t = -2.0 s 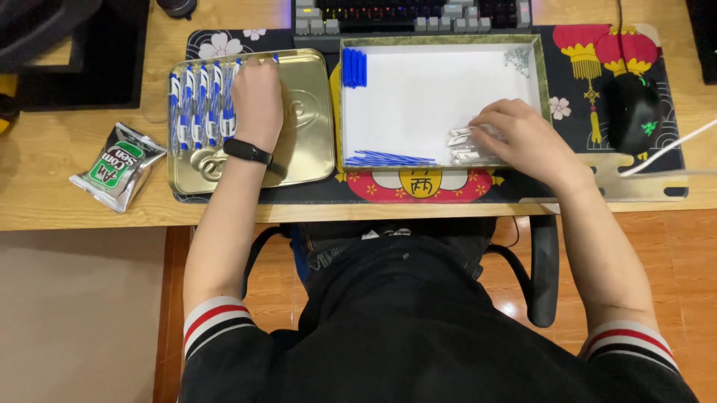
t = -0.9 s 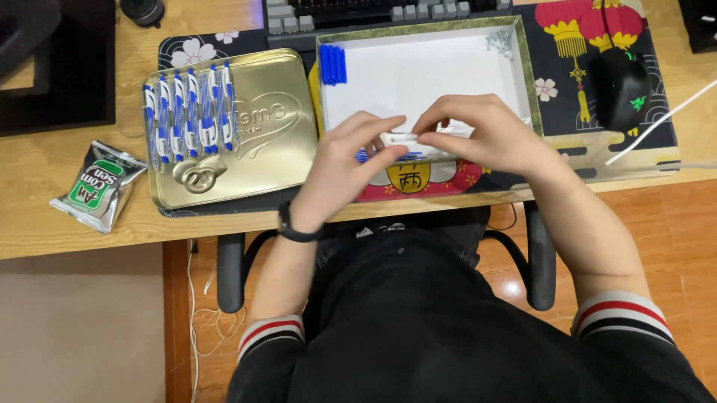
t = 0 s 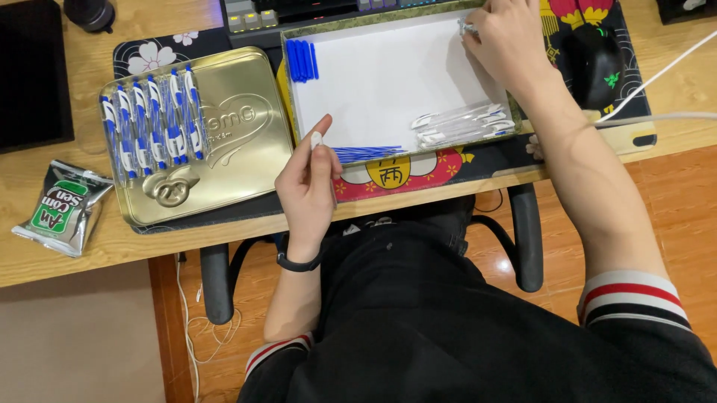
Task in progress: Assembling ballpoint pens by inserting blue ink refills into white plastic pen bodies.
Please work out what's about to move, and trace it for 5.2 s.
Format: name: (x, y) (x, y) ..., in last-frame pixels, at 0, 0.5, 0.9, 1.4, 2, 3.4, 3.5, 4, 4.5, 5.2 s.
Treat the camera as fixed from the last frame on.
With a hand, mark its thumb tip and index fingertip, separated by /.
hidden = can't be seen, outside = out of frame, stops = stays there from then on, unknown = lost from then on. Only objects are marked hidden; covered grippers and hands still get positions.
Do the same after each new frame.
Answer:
white and clear pen body: (324, 166) (324, 157) (346, 159) (370, 169) (363, 168) (323, 159) (321, 159) (326, 162) (319, 155) (292, 157)
small metal spring: hidden (458, 30) (449, 30) (394, 154) hidden hidden hidden hidden hidden hidden
blue ink refill: hidden hidden hidden hidden hidden (372, 124) (372, 124) (399, 92) (339, 133) hidden
left hand: (320, 147)/(327, 117) (326, 147)/(334, 122) (362, 155)/(362, 139) (387, 166)/(388, 153) (382, 162)/(383, 148) (338, 146)/(339, 128) (335, 144)/(336, 127) (349, 152)/(346, 138) (336, 147)/(334, 133) (311, 146)/(309, 131)
right hand: (467, 28)/(474, 20) (471, 16)/(477, 26) (455, 37)/(450, 36) (402, 154)/(392, 152) (398, 142)/(376, 122) (389, 128)/(358, 118) (388, 129)/(359, 120) (395, 97)/(400, 91) (354, 145)/(332, 119) (330, 62)/(322, 58)

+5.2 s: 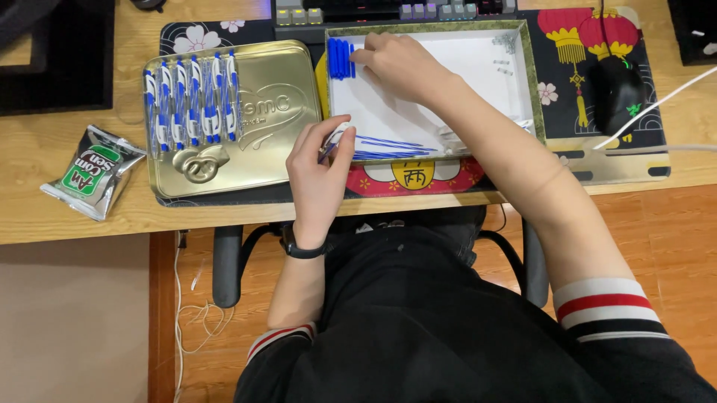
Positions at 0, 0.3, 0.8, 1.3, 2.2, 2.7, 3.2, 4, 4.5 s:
white and clear pen body: (330, 143) (338, 142) (377, 163) (403, 174) (425, 180) (420, 177) (424, 175) (407, 167) (351, 151)
blue pen clicker: (353, 60) (369, 79) (437, 110) (443, 156) (463, 163) (438, 168) (440, 160) (393, 148) (360, 140)
left hand: (351, 134)/(350, 121) (357, 135)/(357, 123) (399, 152)/(403, 140) (423, 173)/(428, 155) (446, 175)/(450, 164) (437, 175)/(438, 160) (441, 173)/(441, 152) (422, 160)/(433, 135) (367, 146)/(360, 125)
right hand: (367, 63)/(359, 58) (382, 70)/(381, 69) (435, 112)/(431, 85) (452, 151)/(451, 140) (465, 162)/(481, 156) (447, 170)/(443, 165) (460, 177)/(442, 155) (461, 202)/(446, 172) (452, 208)/(433, 179)

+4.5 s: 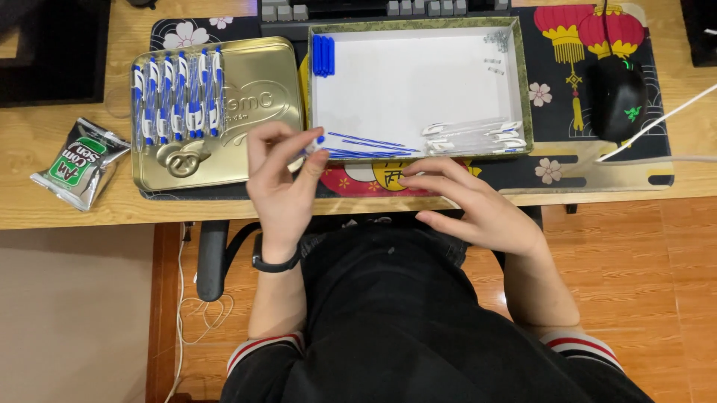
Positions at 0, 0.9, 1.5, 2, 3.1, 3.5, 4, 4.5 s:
white and clear pen body: (304, 151) (264, 105) (220, 94) (225, 90) stops
white and clear pen body: hidden hidden hidden (462, 125) (404, 154) (367, 108) (319, 175) (371, 187)
small metal spring: hidden hidden hidden hidden hidden (490, 65) (482, 54) (397, 170)
left hand: (328, 147)/(320, 125) (261, 132)/(260, 129) (235, 118)/(232, 115) (231, 115)/(231, 101) (387, 173)/(394, 155) (340, 149)/(343, 134) (296, 155)/(321, 164) (395, 188)/(403, 171)
right hand: (419, 213)/(399, 183) (410, 219)/(391, 191) (402, 222)/(385, 196) (459, 133)/(457, 118) (416, 156)/(408, 141) (496, 55)/(500, 56) (490, 49)/(499, 51) (404, 167)/(394, 163)

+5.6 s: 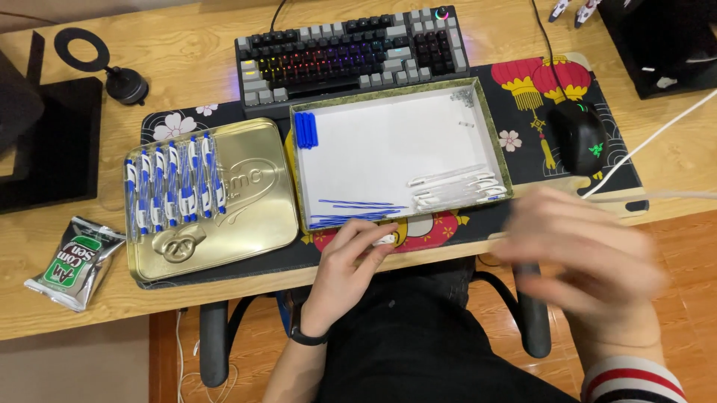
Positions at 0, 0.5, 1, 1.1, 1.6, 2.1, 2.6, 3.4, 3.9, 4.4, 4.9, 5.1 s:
white and clear pen body: (373, 245) (373, 241) (372, 243) (372, 242) (365, 247) (367, 250) (342, 243) (360, 246) (338, 244) (361, 254) (361, 254) (345, 244)
blue ink refill: (356, 203) (356, 203) (356, 203) (356, 203) (354, 203) (353, 206) (373, 193) (426, 225) (387, 233) (428, 213) (415, 231) (385, 218)
left hand: (388, 247)/(394, 226) (389, 242)/(396, 223) (389, 245)/(398, 224) (388, 245)/(396, 227) (383, 246)/(390, 230) (385, 249)/(393, 234) (357, 234)/(368, 224) (375, 241)/(380, 237) (355, 236)/(360, 231) (382, 249)/(385, 228) (385, 249)/(383, 241) (367, 237)/(360, 229)

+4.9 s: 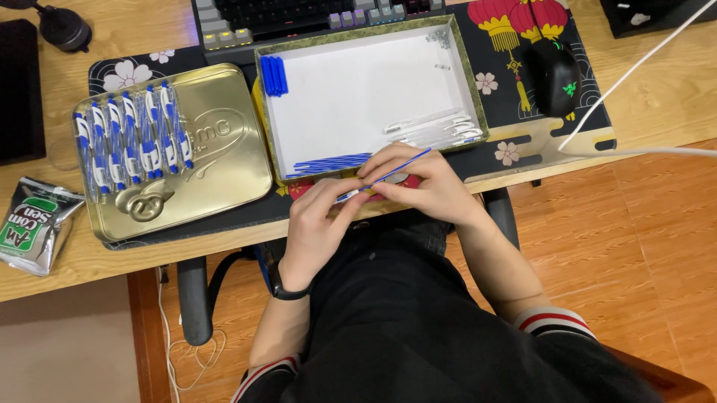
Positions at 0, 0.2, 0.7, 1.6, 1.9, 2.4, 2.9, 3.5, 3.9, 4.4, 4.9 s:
white and clear pen body: (342, 198) (324, 189) (319, 186) (329, 188) (330, 189) (329, 188) (328, 188) (331, 189) (362, 211) stops
blue ink refill: (395, 170) (364, 160) hidden hidden hidden hidden hidden hidden hidden hidden hidden
blue pen clicker: hidden hidden hidden (288, 73) (294, 74) (299, 74) (328, 85) (373, 129) (396, 181) (398, 194) (400, 196)
left hand: (366, 192)/(363, 184) (347, 181)/(340, 173) (338, 180)/(332, 173) (350, 182)/(347, 176) (350, 181)/(347, 177) (348, 182)/(346, 176) (348, 182)/(344, 175) (352, 182)/(353, 168) (389, 206)/(394, 195) (385, 203)/(390, 194) (384, 203)/(387, 194)
right hand: (370, 188)/(364, 184) (366, 177)/(348, 126) (336, 97)/(298, 69) (318, 95)/(287, 68) (318, 96)/(295, 71) (322, 96)/(300, 72) (346, 103)/(342, 107) (377, 142)/(357, 118) (402, 181)/(399, 170) (404, 193)/(403, 187) (407, 196)/(403, 186)

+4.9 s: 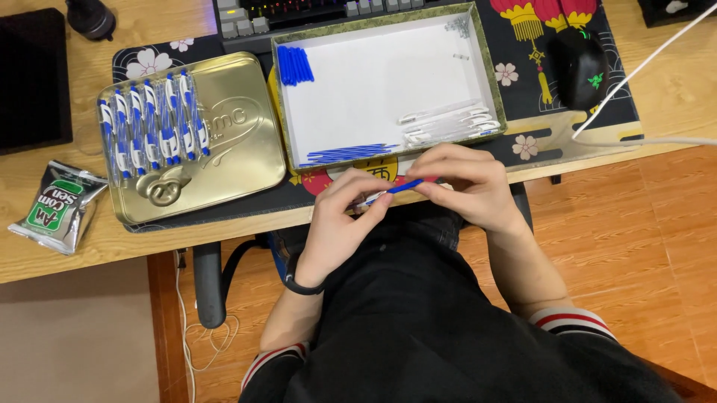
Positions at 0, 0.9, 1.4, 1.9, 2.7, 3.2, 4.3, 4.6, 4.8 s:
white and clear pen body: (365, 203) (367, 206) (365, 194) (343, 187) (338, 190) (237, 123) (215, 130) (233, 130) (232, 115)
blue pen clicker: (406, 186) (389, 199) (384, 183) (354, 169) (358, 172) (246, 86) (200, 109) (214, 103) (222, 77)
left hand: (389, 193)/(393, 184) (391, 204)/(393, 190) (383, 191)/(383, 172) (355, 183)/(359, 150) (352, 181)/(353, 161) (241, 129)/(236, 109) (220, 130)/(201, 102) (232, 129)/(215, 99) (236, 122)/(203, 77)
right hand: (413, 186)/(409, 176) (395, 203)/(392, 200) (404, 188)/(384, 165) (402, 193)/(385, 170) (398, 190)/(383, 174) (397, 191)/(379, 178) (389, 208)/(372, 198) stops

